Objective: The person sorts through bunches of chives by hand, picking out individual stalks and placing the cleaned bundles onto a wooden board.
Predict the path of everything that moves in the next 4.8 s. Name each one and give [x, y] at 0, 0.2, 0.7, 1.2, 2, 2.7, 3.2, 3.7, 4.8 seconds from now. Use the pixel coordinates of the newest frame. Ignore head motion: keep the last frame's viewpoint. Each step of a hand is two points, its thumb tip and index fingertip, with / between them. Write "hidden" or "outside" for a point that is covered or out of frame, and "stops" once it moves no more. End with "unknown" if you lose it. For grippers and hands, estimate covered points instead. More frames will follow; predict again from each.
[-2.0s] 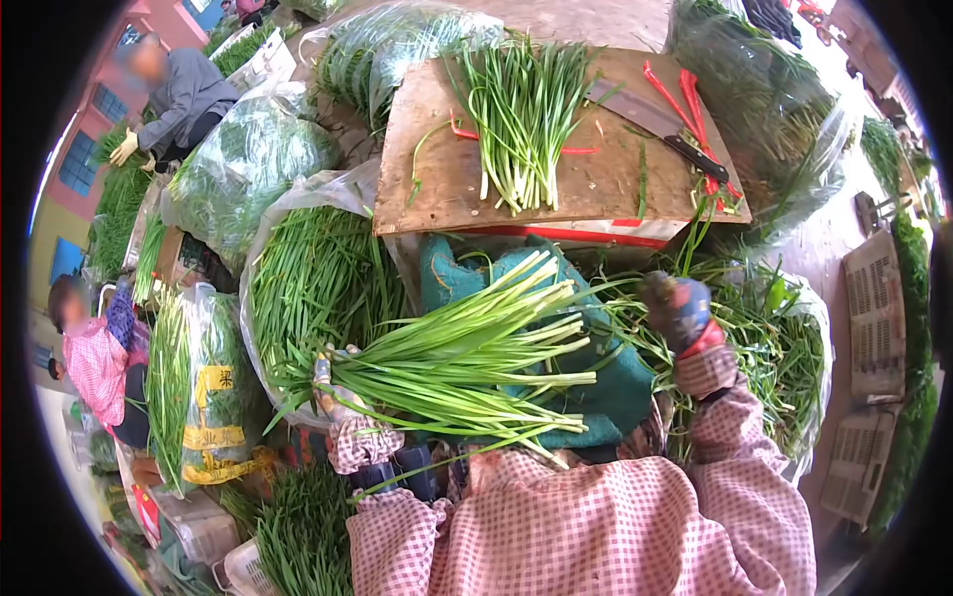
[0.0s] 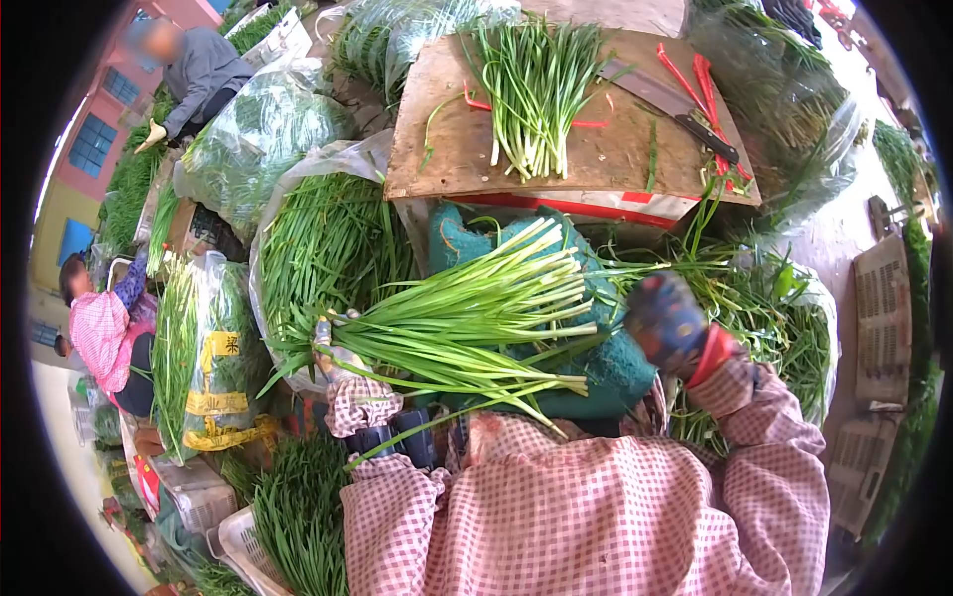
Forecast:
bunch of green chives: [444, 325] [447, 324] [446, 318] [451, 315] [435, 318] [429, 315] [428, 311] [424, 317] [409, 317]
left hand: [320, 319]/[328, 314] [324, 320]/[332, 316] [320, 322]/[324, 312] [322, 320]/[327, 308] [300, 308]/[304, 302] [301, 308]/[304, 304] [299, 309]/[306, 307] [299, 309]/[302, 307] [286, 302]/[288, 288]
right hand: [633, 330]/[638, 329] [658, 340]/[663, 330] [581, 420]/[580, 406] [615, 388]/[615, 383] [544, 384]/[543, 372] [643, 339]/[647, 333] [525, 368]/[508, 347] [612, 346]/[617, 346] [702, 323]/[706, 315]

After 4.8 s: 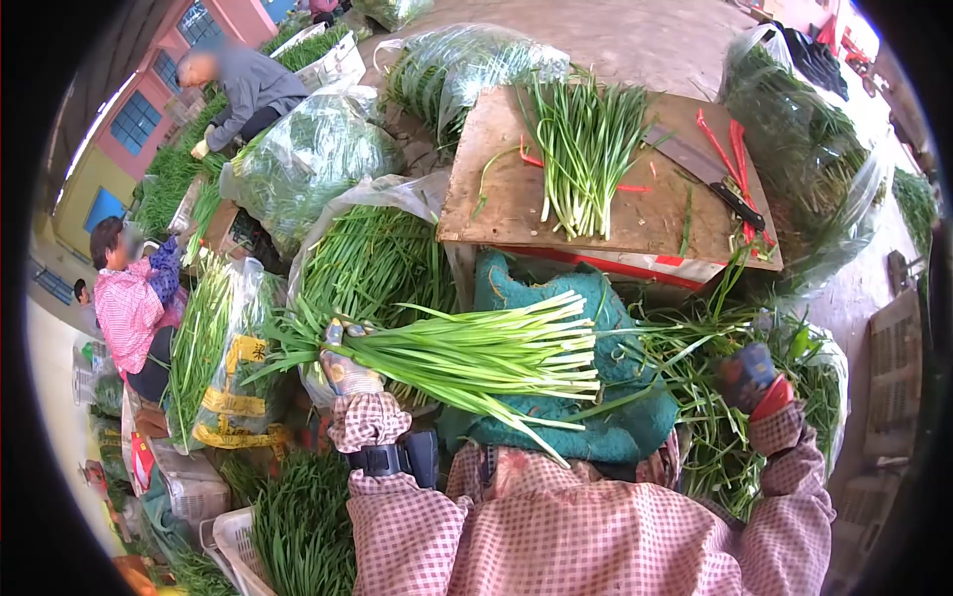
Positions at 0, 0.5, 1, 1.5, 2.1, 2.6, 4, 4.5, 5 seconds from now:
bunch of green chives: [451, 353] [414, 347] [427, 178] [557, 221] [453, 170] [515, 175] [520, 180] stops
left hand: [334, 322]/[338, 310] [291, 289]/[288, 250] [348, 107]/[451, 77] [442, 292]/[449, 257] [491, 314]/[483, 266] [493, 241]/[478, 227] [514, 250]/[534, 247] [520, 276]/[547, 274] [523, 263]/[545, 258]
right hand: [719, 380]/[723, 373] [558, 337]/[549, 261] [556, 329]/[449, 186] [572, 165]/[533, 155] [544, 156]/[499, 152] [517, 257]/[504, 256] [566, 262]/[556, 252] [569, 268]/[553, 261] [561, 253]/[573, 246]

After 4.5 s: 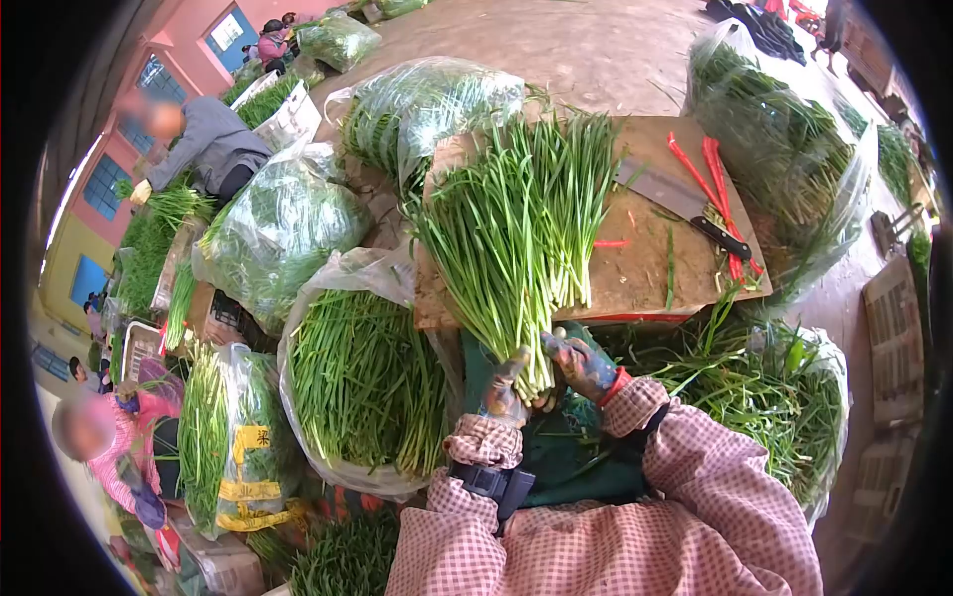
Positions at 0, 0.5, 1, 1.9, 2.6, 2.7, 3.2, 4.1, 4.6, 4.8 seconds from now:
left hand: [506, 359]/[532, 349] [506, 352]/[528, 339] [499, 349]/[527, 328] [503, 343]/[531, 328] [504, 345]/[528, 329] [497, 343]/[527, 323] [509, 365]/[529, 350] [506, 364]/[528, 349] [492, 403]/[519, 370] [465, 411]/[511, 385]
right hand: [554, 348]/[537, 337] [543, 344]/[555, 331] [544, 305]/[549, 288] [564, 300]/[563, 303] [545, 294]/[553, 286] [547, 291]/[553, 285] [536, 351]/[543, 350] [553, 353]/[559, 364] [570, 345]/[551, 329] [557, 333]/[531, 296]

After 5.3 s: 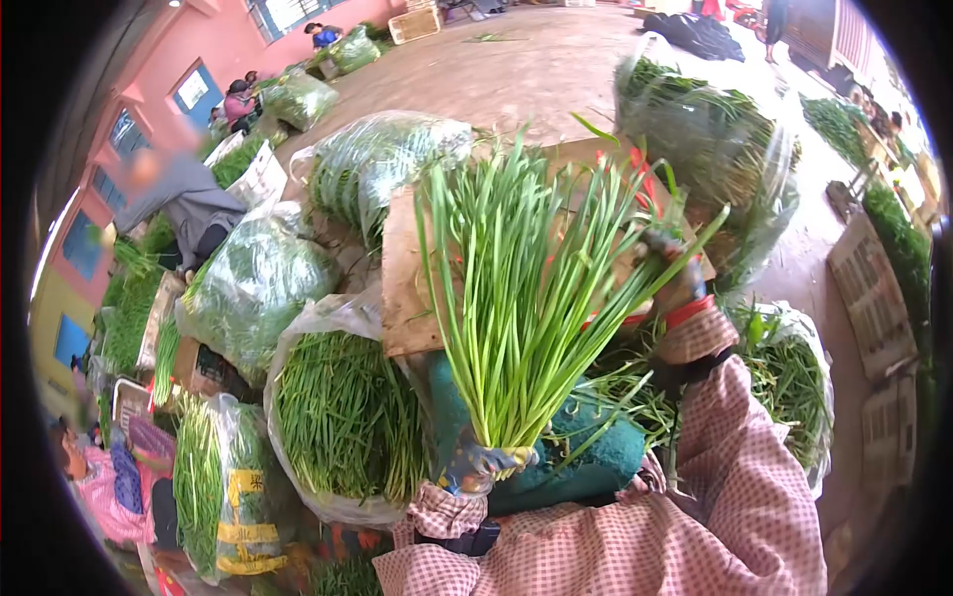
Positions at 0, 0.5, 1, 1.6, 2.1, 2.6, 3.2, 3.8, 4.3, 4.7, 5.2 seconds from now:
bunch of green chives: [521, 305] [591, 274] [594, 282] [589, 281] [593, 281] [596, 279] [595, 277] [594, 281] [593, 281] [592, 277] [593, 271]
left hand: [494, 399]/[548, 423] [591, 366]/[595, 358] [559, 338]/[584, 334] [562, 344]/[584, 345] [585, 375]/[591, 362] [587, 350]/[596, 347] [602, 377]/[592, 341] [596, 375]/[590, 345] [595, 372]/[580, 338] [599, 372]/[576, 334] [598, 365]/[576, 336]
right hand: [667, 237]/[651, 227] [622, 340]/[603, 331] [632, 339]/[629, 334] [590, 337]/[591, 345] [583, 387]/[585, 388] [787, 343]/[782, 348] [601, 351]/[613, 318] [625, 333]/[626, 325] [594, 327]/[594, 331] [579, 336]/[590, 333] [573, 320]/[597, 319]

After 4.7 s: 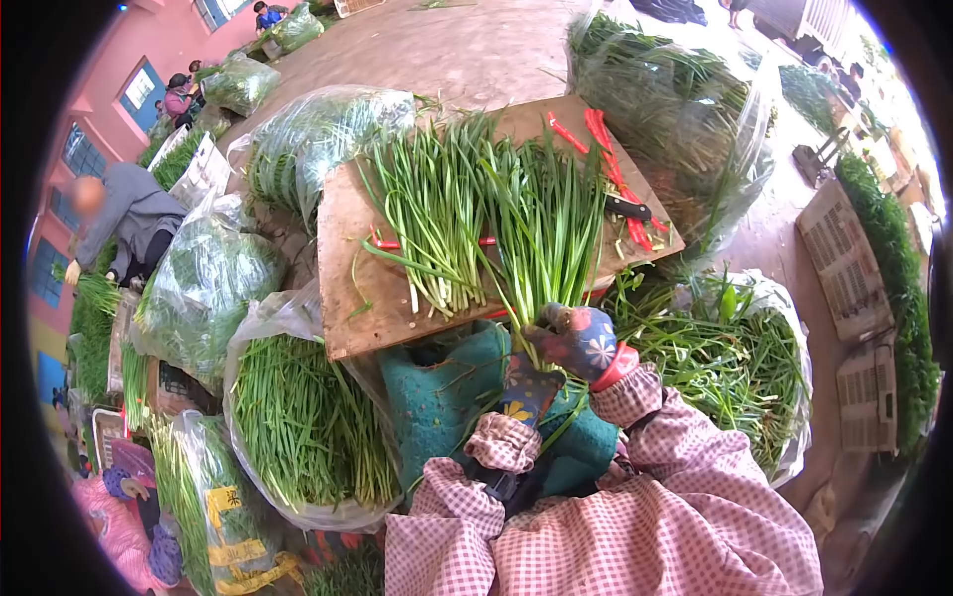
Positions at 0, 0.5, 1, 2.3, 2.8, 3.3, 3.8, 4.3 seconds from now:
bunch of green chives: [546, 256] [548, 249] [550, 251] [547, 263] [548, 254] [585, 289] [466, 221] [439, 213]
left hand: [560, 361]/[532, 320] [558, 354]/[532, 323] [550, 362]/[540, 336] [535, 330]/[575, 326] [570, 354]/[576, 352] [536, 429]/[560, 437] [418, 441]/[459, 414] [427, 264]/[456, 268]
right hand: [534, 329]/[547, 323] [525, 316]/[554, 311] [541, 324]/[539, 324] [551, 445]/[547, 438] [603, 333]/[591, 321] [609, 321]/[559, 298] [543, 41]/[484, 33] [556, 103]/[551, 85]

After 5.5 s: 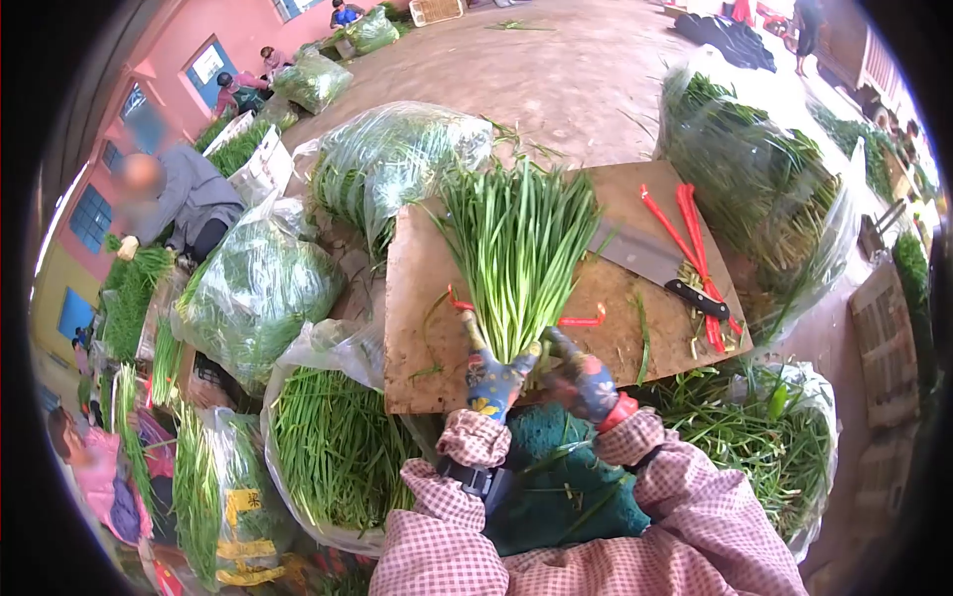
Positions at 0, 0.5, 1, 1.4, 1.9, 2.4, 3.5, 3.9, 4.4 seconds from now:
left hand: [531, 349]/[463, 315] [471, 381]/[445, 353] [466, 543]/[468, 514] [427, 475]/[419, 449] [506, 357]/[489, 319] [530, 356]/[504, 316] [526, 353]/[489, 314] [533, 358]/[504, 318] [491, 347]/[457, 318]
right hand: [550, 381]/[556, 336] [502, 393]/[485, 363] [457, 537]/[433, 512] [464, 403]/[453, 373] [477, 271]/[465, 255] [471, 250]/[484, 248] [473, 249]/[472, 246] [474, 248]/[483, 244] [486, 230]/[484, 218]

